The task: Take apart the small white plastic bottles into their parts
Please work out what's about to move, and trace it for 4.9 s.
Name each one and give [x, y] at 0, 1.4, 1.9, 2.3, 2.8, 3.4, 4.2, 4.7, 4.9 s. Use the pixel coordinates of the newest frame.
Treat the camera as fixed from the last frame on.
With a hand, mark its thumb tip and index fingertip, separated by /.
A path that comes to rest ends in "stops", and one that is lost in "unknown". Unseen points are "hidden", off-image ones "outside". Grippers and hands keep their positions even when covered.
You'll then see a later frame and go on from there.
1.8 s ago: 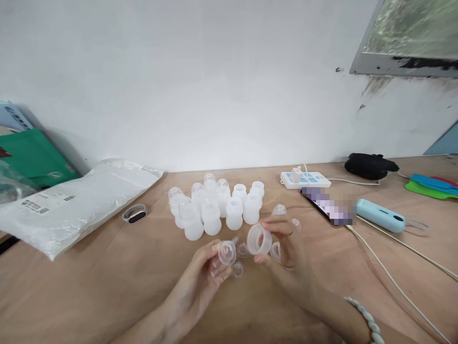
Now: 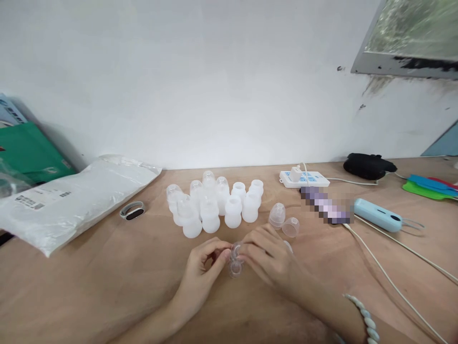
clear pointed nozzle: [236, 253] [246, 264] stops
white plastic bottle body: [223, 200] [223, 200] [222, 197] [239, 222] [232, 288] [200, 271] [228, 271] [222, 270] [223, 275]
clear domed cap: [222, 183] [222, 183] [223, 179] [293, 191] [273, 263] [299, 214] [291, 224] stops
translucent screw ring: [223, 189] [223, 189] [245, 194] [276, 200] [258, 272] [222, 248] [247, 257] [246, 259] [245, 263]
clear pointed nozzle: hidden hidden hidden [289, 192] [269, 264] [232, 236] [257, 249] [256, 252] [255, 258]
left hand: [233, 251]/[236, 259] [236, 270]/[236, 277] [237, 275]/[239, 265] [224, 263]/[210, 235] [233, 299]/[233, 281] [212, 281]/[212, 267] [228, 278]/[230, 263] [223, 285]/[220, 269] [226, 288]/[227, 278]
right hand: [243, 249]/[241, 259] [245, 229]/[245, 235] [221, 181]/[223, 174] [280, 194]/[282, 192] [257, 260]/[265, 267] [293, 213]/[296, 211] [240, 255]/[246, 256] [243, 285]/[231, 240] [243, 266]/[235, 252]

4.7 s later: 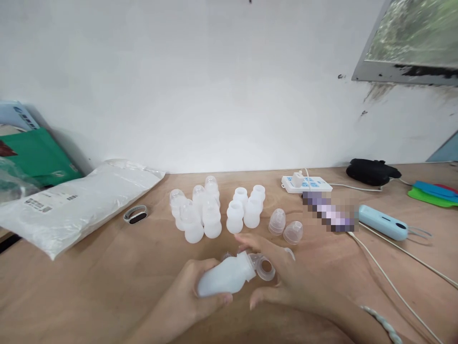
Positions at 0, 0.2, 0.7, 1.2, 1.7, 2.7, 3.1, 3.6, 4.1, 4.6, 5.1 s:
white plastic bottle body: [224, 277] [224, 282] [225, 278] [216, 273] [223, 276] [240, 225] [236, 222] stops
translucent screw ring: [248, 266] [247, 270] [251, 266] [262, 260] [261, 274] [248, 220] [238, 239] [222, 271] [221, 259] [223, 262] [228, 275]
clear pointed nozzle: [258, 259] [257, 265] [260, 263] [275, 258] [270, 277] hidden hidden [230, 277] [232, 260] [234, 262] [235, 276]
white plastic bottle body: [235, 217] [235, 217] [235, 217] [235, 217] [235, 217] [228, 213] [225, 209] stops
left hand: [224, 292]/[221, 275] [228, 296]/[229, 285] [227, 295]/[228, 279] [224, 276]/[226, 277] [229, 301]/[238, 270] [198, 256]/[210, 234] [203, 257]/[213, 239] [226, 274]/[229, 278] [225, 264]/[228, 270] [226, 266]/[228, 272] [232, 281]/[236, 287]
right hand: [245, 293]/[233, 247] [245, 273]/[237, 258] [246, 285]/[236, 259] [259, 270]/[251, 240] [251, 284]/[254, 272] [245, 224]/[251, 227] [238, 221]/[240, 212] [223, 292]/[224, 274] [309, 196]/[313, 188] [266, 245]/[264, 240] [239, 294]/[232, 277]

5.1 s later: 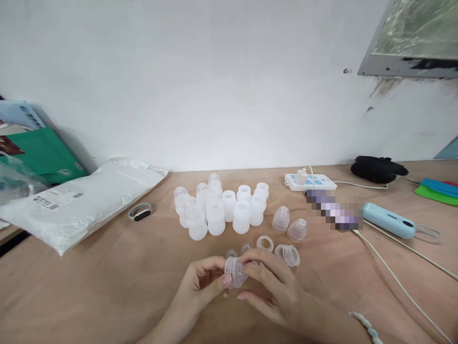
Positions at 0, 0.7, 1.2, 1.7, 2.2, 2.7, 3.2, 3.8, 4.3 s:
translucent screw ring: [234, 271] [234, 282] [234, 294] [285, 245] [275, 246] [273, 246] [273, 250] hidden hidden
clear pointed nozzle: [241, 272] [239, 282] [237, 294] [232, 274] [221, 249] [222, 265] [222, 269] stops
white plastic bottle body: [216, 223] [216, 223] [216, 223] [216, 223] [216, 223] [216, 223] [216, 223] [217, 223] [227, 236]
left hand: [238, 277]/[241, 283] [237, 274]/[243, 281] [244, 290]/[240, 296] [232, 272]/[228, 285] [222, 250]/[219, 255] [220, 261]/[226, 265] [208, 259]/[219, 258] [211, 248]/[213, 232] [214, 254]/[218, 240]
right hand: [245, 290]/[238, 274] [240, 296]/[236, 289] [239, 306]/[225, 281] [277, 257]/[276, 231] [276, 250]/[265, 243] [271, 239]/[265, 234] [228, 212]/[221, 198] [217, 216]/[217, 211] [215, 226]/[217, 229]

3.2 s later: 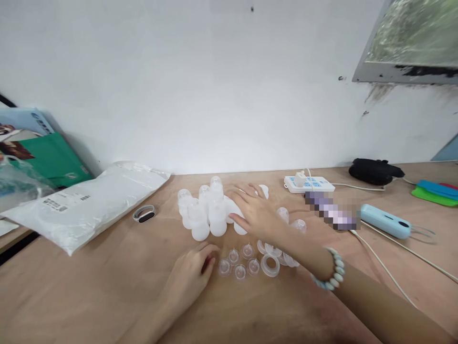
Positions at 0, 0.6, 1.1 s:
white plastic bottle body: [218, 224] [219, 223] [229, 236]
left hand: [211, 258]/[221, 257] [213, 248]/[215, 232] [217, 253]/[221, 240]
right hand: [230, 213]/[223, 200] [220, 216]/[220, 212] [217, 226]/[220, 229]

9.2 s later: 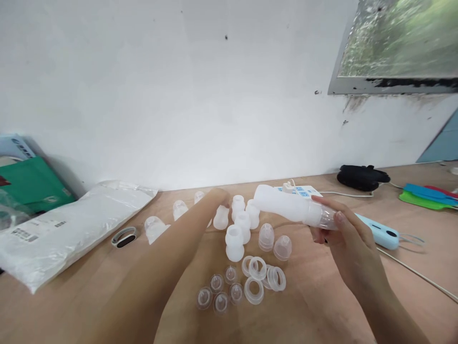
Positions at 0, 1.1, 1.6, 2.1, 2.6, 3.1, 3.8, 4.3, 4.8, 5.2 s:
white plastic bottle body: [283, 204] [284, 203] [281, 204] [245, 228] [210, 320] [157, 314] [211, 289] [190, 296] [196, 291] [170, 304]
clear domed cap: [326, 218] [325, 215] [322, 216] [287, 233] [251, 295] [295, 237] [276, 248] stops
translucent screw ring: [313, 214] [313, 212] [310, 212] [276, 231] [240, 300] [187, 278] [237, 267] [228, 261] [229, 268] [252, 244]
clear pointed nozzle: [325, 218] [324, 215] [321, 215] [286, 233] [252, 293] [198, 263] [246, 258] [238, 253] [239, 260] [262, 242]
right hand: [334, 211]/[313, 200] [331, 208]/[313, 198] [327, 209]/[309, 200] [287, 226]/[274, 220] [237, 309]/[241, 297] [297, 237]/[297, 225] [235, 271]/[233, 257] [239, 295]/[231, 230] [229, 276]/[223, 239] [252, 255]/[247, 240]

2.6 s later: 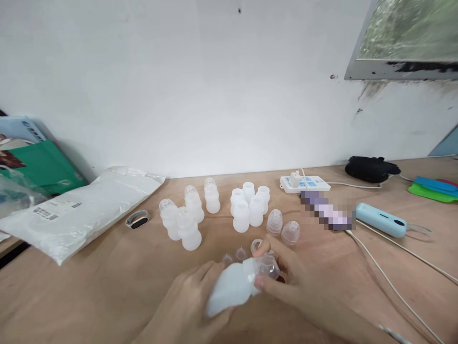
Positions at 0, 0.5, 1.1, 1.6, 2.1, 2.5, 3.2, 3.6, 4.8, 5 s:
white plastic bottle body: [230, 288] [179, 283] [228, 263] [213, 266] [217, 263] [199, 270] [225, 212] stops
clear domed cap: [267, 269] [306, 221] [290, 228] stops
translucent screw ring: [253, 274] [200, 256] [250, 246] [242, 240] [244, 246] [267, 224] [276, 215] [267, 225] [244, 278] [248, 272]
clear pointed nozzle: [265, 269] [210, 243] [259, 238] [251, 233] [253, 239] [278, 222] [286, 215] [278, 226] [254, 275] [258, 267]
left hand: [234, 306]/[238, 285] [188, 285]/[185, 262] [233, 273]/[229, 259] [230, 270]/[226, 272] [229, 278]/[221, 275] [207, 257]/[221, 271] [229, 217]/[226, 208] [224, 221]/[216, 198] [248, 272]/[242, 282] [252, 268]/[239, 283]
right hand: [252, 281]/[255, 271] [308, 220]/[307, 210] [251, 248]/[246, 237] [255, 268]/[244, 212] [245, 252]/[236, 220] [267, 234]/[263, 220] [275, 220]/[274, 205] [265, 231]/[269, 215] [246, 297]/[235, 268] [246, 301]/[237, 259]

